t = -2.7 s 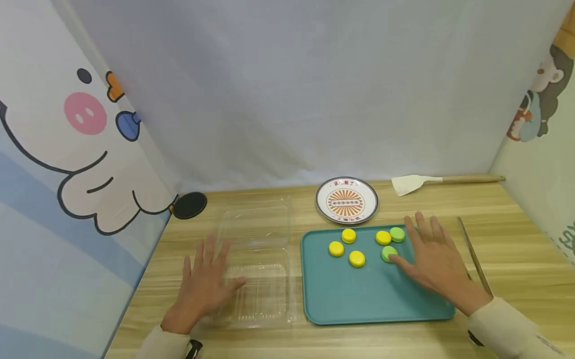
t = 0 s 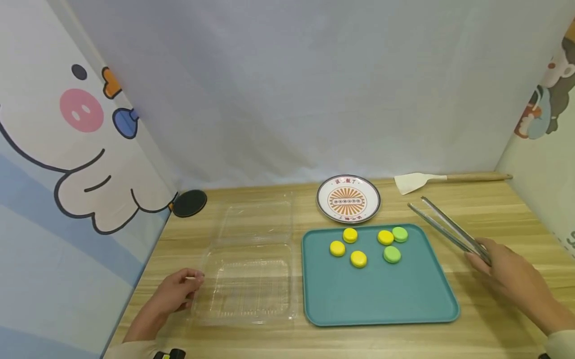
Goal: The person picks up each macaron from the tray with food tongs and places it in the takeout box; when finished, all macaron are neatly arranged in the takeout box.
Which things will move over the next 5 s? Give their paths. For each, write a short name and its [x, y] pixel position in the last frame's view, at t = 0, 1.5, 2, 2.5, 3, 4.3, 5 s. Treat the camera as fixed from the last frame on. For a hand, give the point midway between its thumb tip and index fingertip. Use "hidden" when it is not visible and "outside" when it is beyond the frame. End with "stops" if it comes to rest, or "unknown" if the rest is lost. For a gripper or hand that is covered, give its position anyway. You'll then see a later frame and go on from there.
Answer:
metal food tongs: [463, 238] [455, 265] [453, 263] [454, 260] [447, 251] [378, 245] [361, 246]
green macaron: [400, 234] [400, 234] [399, 233] [401, 230] [394, 223] [324, 226] [307, 231]
right hand: [456, 244] [453, 275] [448, 272] [449, 268] [444, 258] [380, 250] [363, 250]

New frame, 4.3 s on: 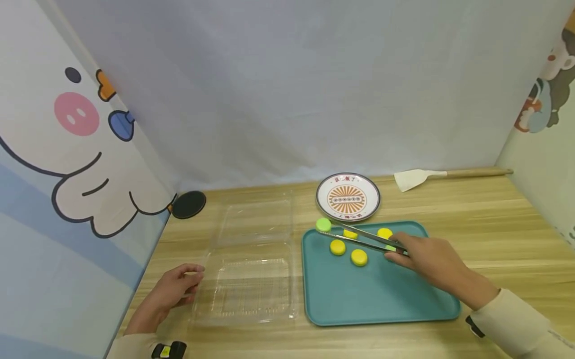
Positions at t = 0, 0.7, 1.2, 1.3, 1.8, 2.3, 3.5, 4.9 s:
metal food tongs: [378, 243] [361, 245] [345, 247] [343, 250] [330, 257] [320, 255] [310, 258] [334, 252]
green macaron: [323, 225] [307, 231] [290, 239] [287, 242] [275, 255] [272, 255] [273, 261] [272, 261]
right hand: [381, 248] [364, 248] [349, 251] [347, 253] [333, 259] [324, 257] [312, 263] [338, 255]

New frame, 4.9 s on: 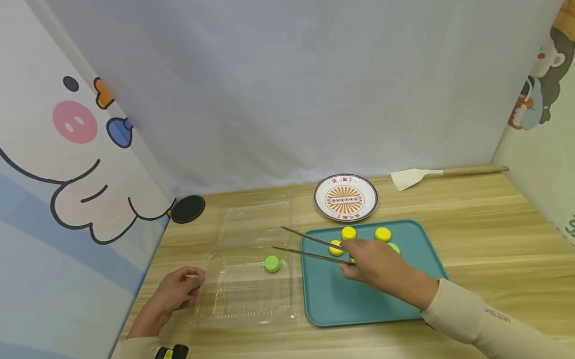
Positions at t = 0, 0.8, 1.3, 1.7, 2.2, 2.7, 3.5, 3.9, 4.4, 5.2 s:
metal food tongs: [333, 252] [354, 248] [377, 248] [391, 248] [413, 254] [431, 265] [441, 274] [442, 273] [445, 276] [434, 265]
green macaron: [393, 249] [393, 249] [393, 249] [393, 249] [393, 249] [393, 249] [391, 251] [391, 251] [390, 251] [377, 241]
right hand: [337, 255] [356, 252] [378, 254] [391, 255] [414, 262] [435, 273] [448, 284] [450, 284] [452, 288] [437, 275]

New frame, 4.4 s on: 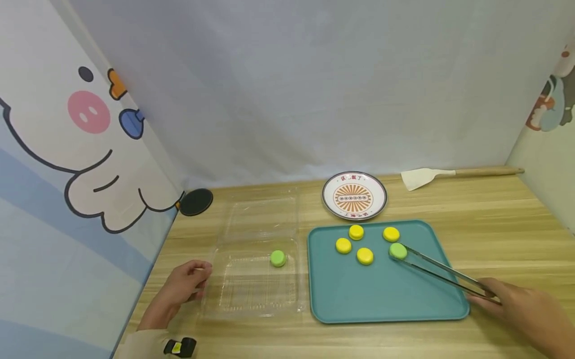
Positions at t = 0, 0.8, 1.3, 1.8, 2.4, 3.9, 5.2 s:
metal food tongs: [454, 278] [443, 267] [421, 261] [402, 259] [382, 256] [346, 267] [322, 275]
green macaron: [398, 251] [385, 240] [363, 239] [344, 240] [325, 240] [287, 262] [278, 288]
right hand: [461, 291] [446, 277] [425, 268] [406, 265] [387, 261] [351, 268] [328, 274]

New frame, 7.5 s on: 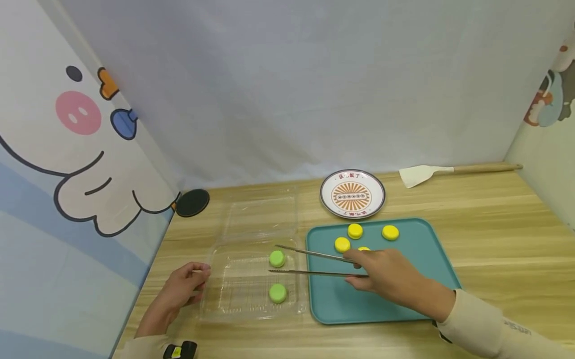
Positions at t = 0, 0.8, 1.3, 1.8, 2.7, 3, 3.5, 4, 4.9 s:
metal food tongs: [332, 265] [351, 263] [366, 260] [380, 258] [390, 259] [393, 260] [393, 259] [390, 259] [372, 250]
yellow macaron: [342, 244] [342, 244] [342, 244] [342, 244] [342, 244] [342, 245] [341, 245] [337, 244] [318, 231]
right hand: [340, 266] [357, 265] [371, 261] [384, 260] [391, 261] [391, 260] [391, 260] [387, 259] [373, 252]

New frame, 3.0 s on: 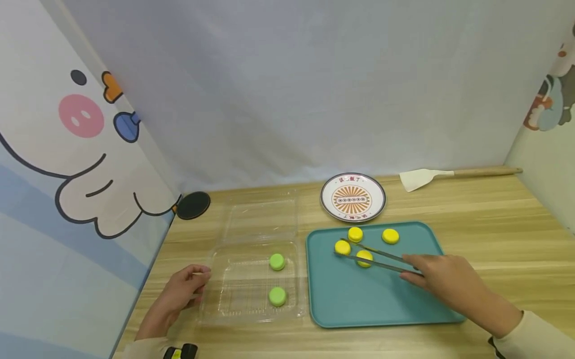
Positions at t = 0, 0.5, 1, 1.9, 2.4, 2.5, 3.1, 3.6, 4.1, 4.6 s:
metal food tongs: [394, 263] [394, 262] [390, 262] [372, 252] [348, 256] [344, 256] [324, 265] [314, 268] [308, 269] [301, 266]
yellow macaron: [342, 247] [341, 247] [337, 246] [318, 234] [294, 239] [290, 241] [270, 254] [260, 260] [256, 262] [251, 261]
right hand: [391, 263] [391, 263] [387, 262] [373, 254] [352, 259] [348, 259] [326, 265] [316, 268] [307, 269] [299, 267]

